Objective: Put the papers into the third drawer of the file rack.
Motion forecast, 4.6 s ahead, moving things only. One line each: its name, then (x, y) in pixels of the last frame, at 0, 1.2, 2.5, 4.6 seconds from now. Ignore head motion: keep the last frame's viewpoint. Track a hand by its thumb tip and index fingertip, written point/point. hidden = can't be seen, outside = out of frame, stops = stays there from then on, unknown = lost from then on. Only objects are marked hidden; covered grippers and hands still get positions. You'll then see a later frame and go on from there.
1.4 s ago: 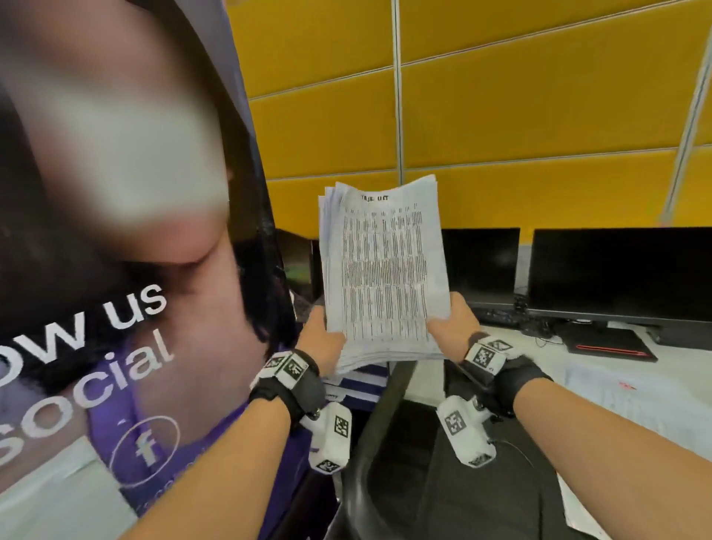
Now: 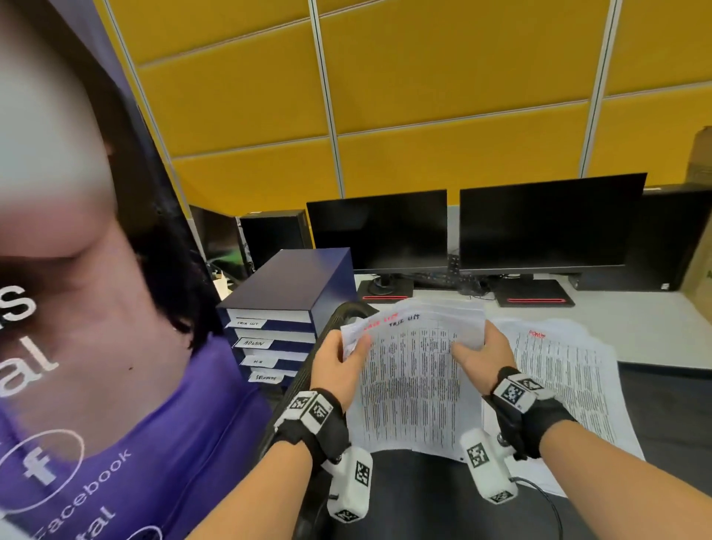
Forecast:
paper stack headed "Task List": (414, 379) (415, 381) (418, 380) (233, 377)
left hand: (368, 335)/(361, 335) (370, 356)/(367, 343) (361, 390)/(353, 383) (196, 367)/(177, 359)
right hand: (453, 342)/(455, 319) (460, 357)/(457, 332) (468, 372)/(468, 349) (277, 370)/(291, 363)

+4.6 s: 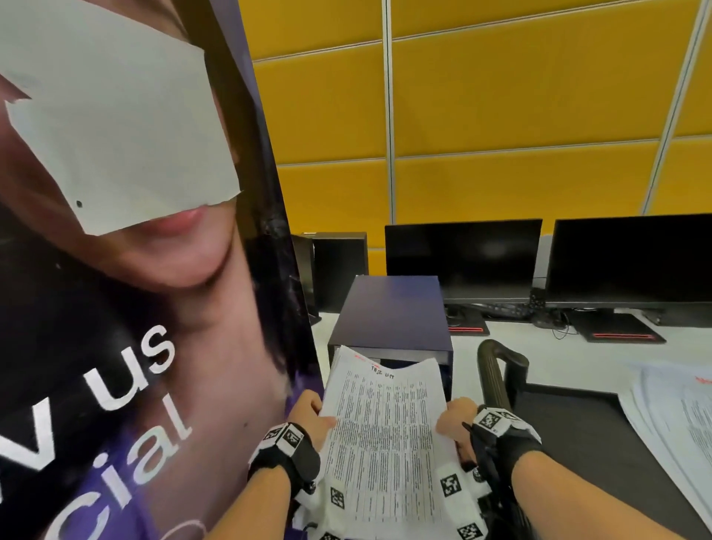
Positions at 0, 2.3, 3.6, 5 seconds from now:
paper stack headed "Task List": (384, 436) (388, 368) (388, 357) (390, 355)
left hand: (333, 423)/(318, 414) (337, 365)/(341, 374) (346, 392)/(347, 353) (347, 392)/(357, 373)
right hand: (438, 427)/(439, 415) (425, 377)/(430, 382) (417, 367)/(418, 358) (418, 380)/(418, 372)

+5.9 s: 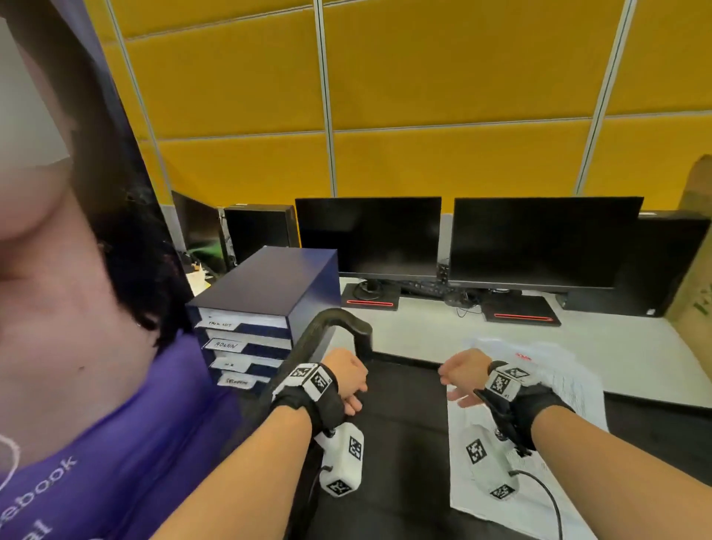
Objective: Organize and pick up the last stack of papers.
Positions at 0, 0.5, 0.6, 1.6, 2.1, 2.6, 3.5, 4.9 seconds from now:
paper stack headed "Admin" in red: (528, 434) (528, 434) (528, 434) (508, 436) (487, 411) (425, 397) (438, 403) (408, 396)
left hand: (360, 379)/(369, 381) (433, 424)/(432, 418) (444, 421)/(436, 405) (493, 413)/(465, 408) (454, 393)/(441, 377) (391, 392)/(376, 372) (404, 393)/(399, 378) (380, 373)/(365, 360)
right hand: (447, 377)/(440, 380) (531, 430)/(517, 423) (535, 430)/(516, 423) (540, 438)/(530, 432) (562, 397)/(574, 383) (540, 412)/(560, 388) (520, 368)/(512, 360) (457, 355)/(451, 339)

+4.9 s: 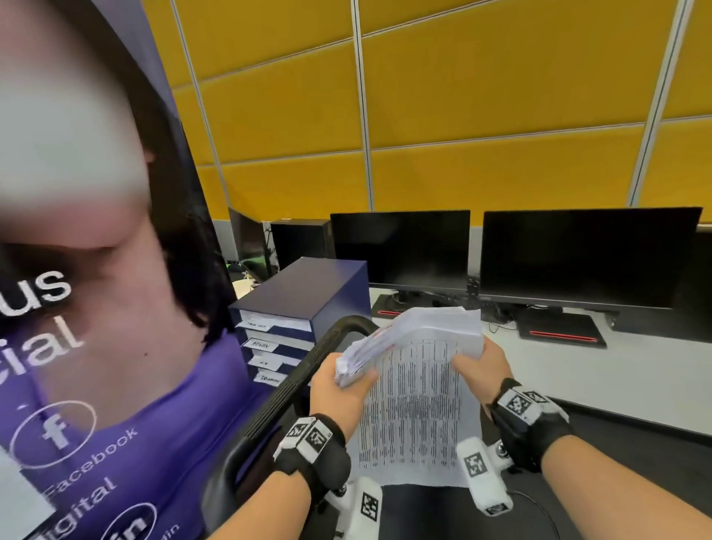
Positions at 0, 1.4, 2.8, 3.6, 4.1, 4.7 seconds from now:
paper stack headed "Admin" in red: (414, 401) (418, 408) (413, 418) (413, 412) (453, 401) (454, 387)
left hand: (375, 372)/(361, 360) (371, 364)/(353, 351) (354, 352)/(362, 362) (273, 346)/(285, 347) (262, 319)/(271, 317) (289, 301)/(295, 305)
right hand: (454, 362)/(448, 346) (451, 329)/(439, 322) (450, 367)/(450, 347) (459, 358)/(460, 341) (496, 347)/(497, 330) (499, 336)/(498, 318)

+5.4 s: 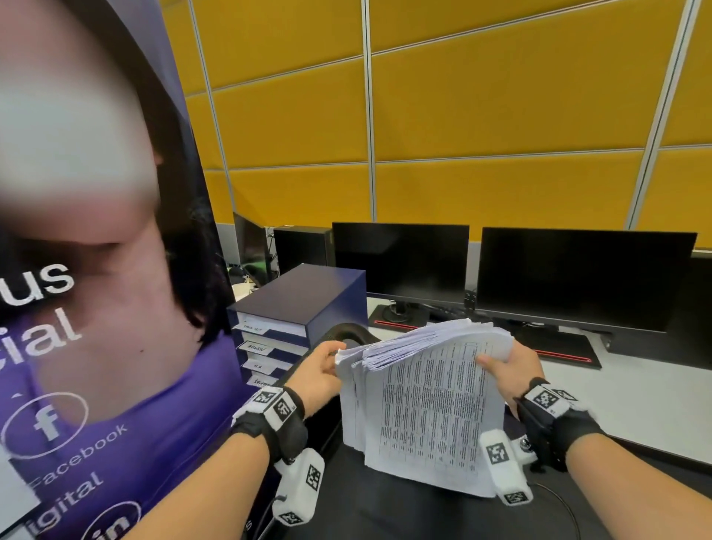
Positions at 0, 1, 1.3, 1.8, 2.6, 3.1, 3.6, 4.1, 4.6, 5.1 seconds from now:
paper stack headed "Admin" in red: (428, 403) (413, 386) (414, 385) (410, 386) (413, 397) (411, 398) (410, 397) (410, 395) (412, 397) (440, 394)
left hand: (342, 385)/(348, 351) (370, 352)/(366, 341) (378, 351)/(352, 331) (365, 337)/(363, 325) (367, 355)/(373, 348) (368, 354)/(372, 339) (375, 352)/(369, 339) (377, 355)/(354, 329) (376, 363)/(363, 337) (315, 338)/(315, 320)
right hand: (478, 356)/(481, 344) (456, 356)/(456, 328) (456, 356)/(466, 313) (457, 340)/(453, 306) (458, 356)/(456, 334) (459, 356)/(458, 333) (459, 357)/(464, 324) (459, 353)/(458, 321) (449, 362)/(453, 338) (483, 350)/(491, 332)

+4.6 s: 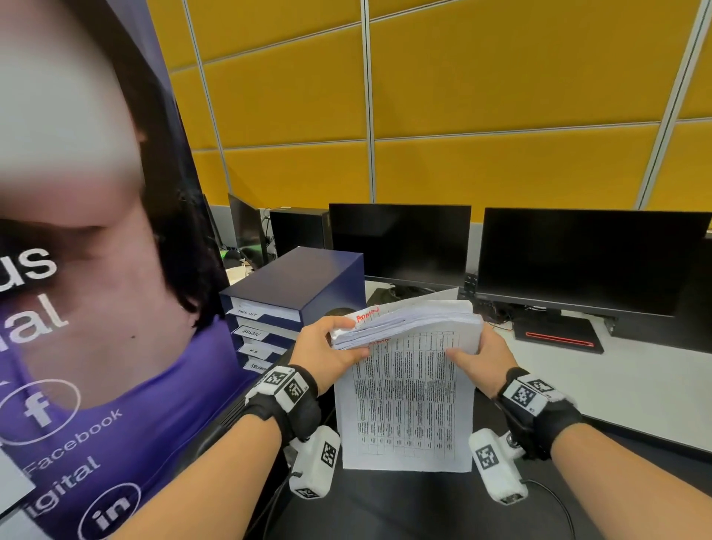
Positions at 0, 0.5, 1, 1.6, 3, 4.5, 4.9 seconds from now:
paper stack headed "Admin" in red: (406, 386) (436, 383) (466, 343) (422, 356) (393, 399) (410, 385) (413, 384)
left hand: (369, 352)/(355, 325) (306, 326)/(305, 307) (316, 327)/(324, 328) (323, 312)/(328, 309) (337, 336)/(332, 339) (367, 352)/(363, 330) (368, 378)/(360, 359)
right hand: (446, 350)/(450, 326) (481, 338)/(491, 319) (517, 313)/(529, 296) (476, 311)/(484, 291) (446, 334)/(425, 324) (462, 362)/(457, 338) (468, 385)/(469, 365)

